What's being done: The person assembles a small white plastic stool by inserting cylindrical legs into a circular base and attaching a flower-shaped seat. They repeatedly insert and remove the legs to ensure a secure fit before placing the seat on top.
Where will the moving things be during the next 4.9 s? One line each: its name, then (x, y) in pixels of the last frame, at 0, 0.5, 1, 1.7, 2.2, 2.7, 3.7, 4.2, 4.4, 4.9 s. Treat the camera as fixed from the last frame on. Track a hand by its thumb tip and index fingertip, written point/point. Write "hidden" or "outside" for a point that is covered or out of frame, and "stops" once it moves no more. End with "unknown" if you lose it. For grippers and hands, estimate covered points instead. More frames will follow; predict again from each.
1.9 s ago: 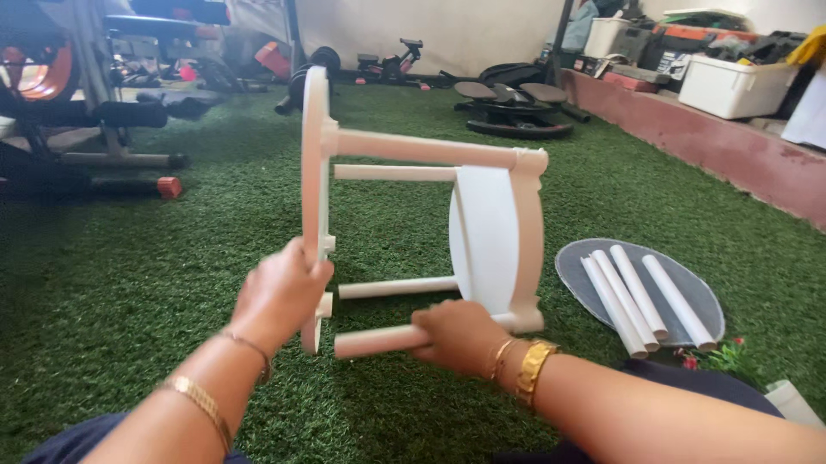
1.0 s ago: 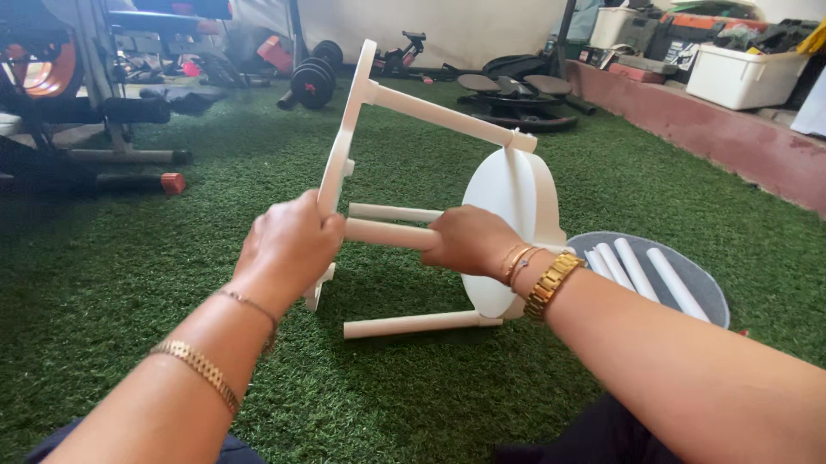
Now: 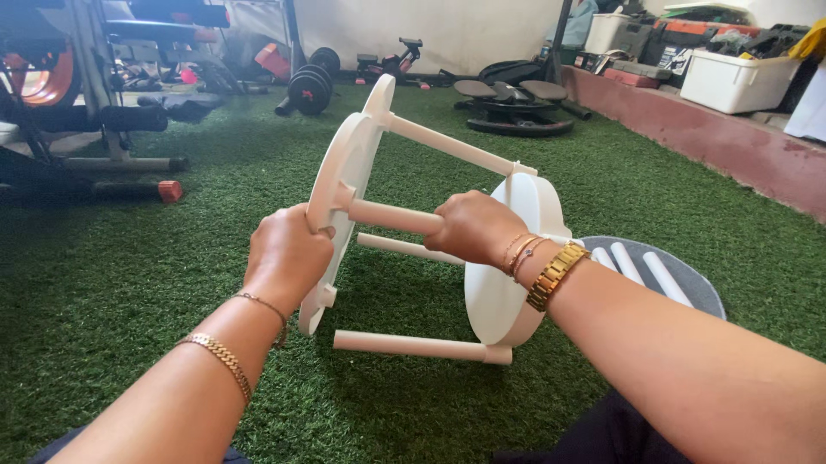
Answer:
white flower-shaped stool seat: (345, 206) (344, 214) (343, 215) (341, 216) (337, 218) (339, 219) (341, 229) (352, 223) stops
left hand: (327, 231)/(326, 222) (324, 220)/(330, 209) (330, 205)/(328, 198) (331, 189)/(324, 188) (325, 193)/(330, 195) (349, 178)/(344, 176) (359, 180)/(362, 174) (366, 178)/(369, 174) (365, 176)/(366, 170) (358, 184)/(368, 174)
right hand: (427, 240)/(438, 237) (431, 227)/(441, 225) (433, 220)/(448, 216) (431, 216)/(452, 216) (437, 227)/(465, 216) (392, 207)/(418, 204) (378, 217)/(403, 204) (383, 208)/(400, 200) (415, 210)/(435, 206) (425, 229)/(448, 220)

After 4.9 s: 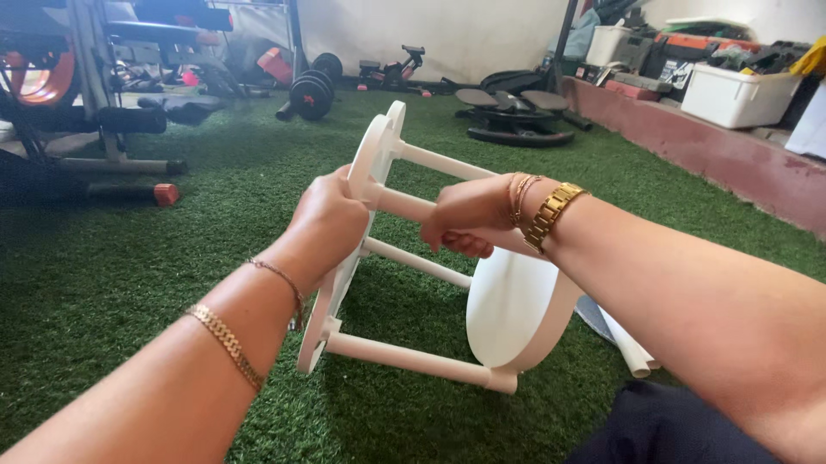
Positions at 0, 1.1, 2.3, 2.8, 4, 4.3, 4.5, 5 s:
white flower-shaped stool seat: (354, 238) (353, 237) (356, 212) (342, 216) (344, 230) (350, 227) stops
round white stool base with legs: (514, 284) (514, 283) (531, 263) (521, 259) (515, 281) (515, 287) (514, 285) (510, 292)
left hand: (364, 201)/(374, 189) (367, 215)/(365, 171) (337, 243)/(335, 239) (320, 231)/(323, 231) (335, 172)/(339, 172) (341, 190)/(338, 182) (339, 196)/(336, 184) (360, 206)/(335, 181)
right hand: (432, 248)/(457, 239) (415, 237)/(440, 237) (412, 295)/(427, 286) (407, 280)/(428, 273) (410, 251)/(433, 252) (406, 258)/(432, 269) (410, 268)/(439, 265) (393, 263)/(422, 263)

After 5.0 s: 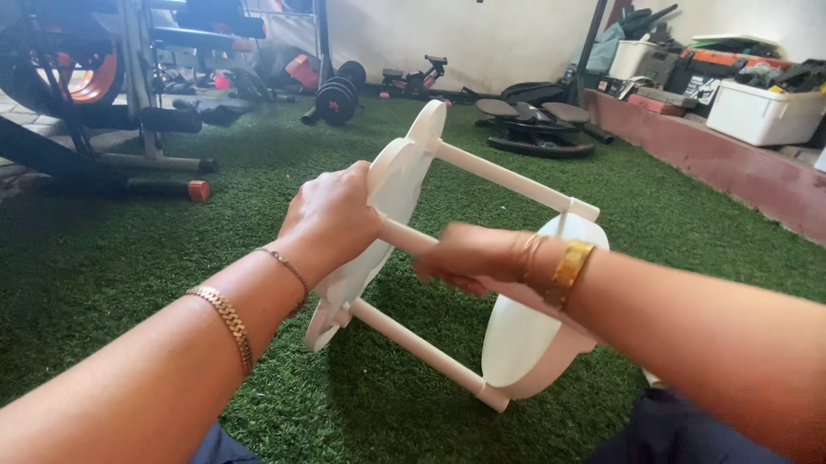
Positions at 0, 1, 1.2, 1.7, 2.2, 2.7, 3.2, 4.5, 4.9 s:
white flower-shaped stool seat: (377, 232) (370, 237) (367, 241) (375, 243) (377, 244) (378, 238) (389, 230) (397, 194) (404, 190)
round white stool base with legs: (534, 307) (531, 307) (536, 291) (539, 296) (544, 302) (538, 301) (542, 289) (554, 241) (557, 240)
left hand: (388, 216)/(364, 191) (396, 240)/(357, 203) (370, 213)/(358, 191) (359, 225)/(377, 202) (370, 219)/(373, 195) (373, 214)/(378, 192) (374, 290)/(365, 231) (376, 228)/(377, 211) (381, 222)/(383, 207)
right hand: (417, 272)/(446, 273) (393, 269)/(420, 263) (420, 264)/(443, 247) (451, 247)/(466, 250) (448, 253)/(468, 249) (446, 246)/(470, 252) (456, 226)/(477, 219) (446, 288)/(457, 278) (456, 295)/(466, 289)

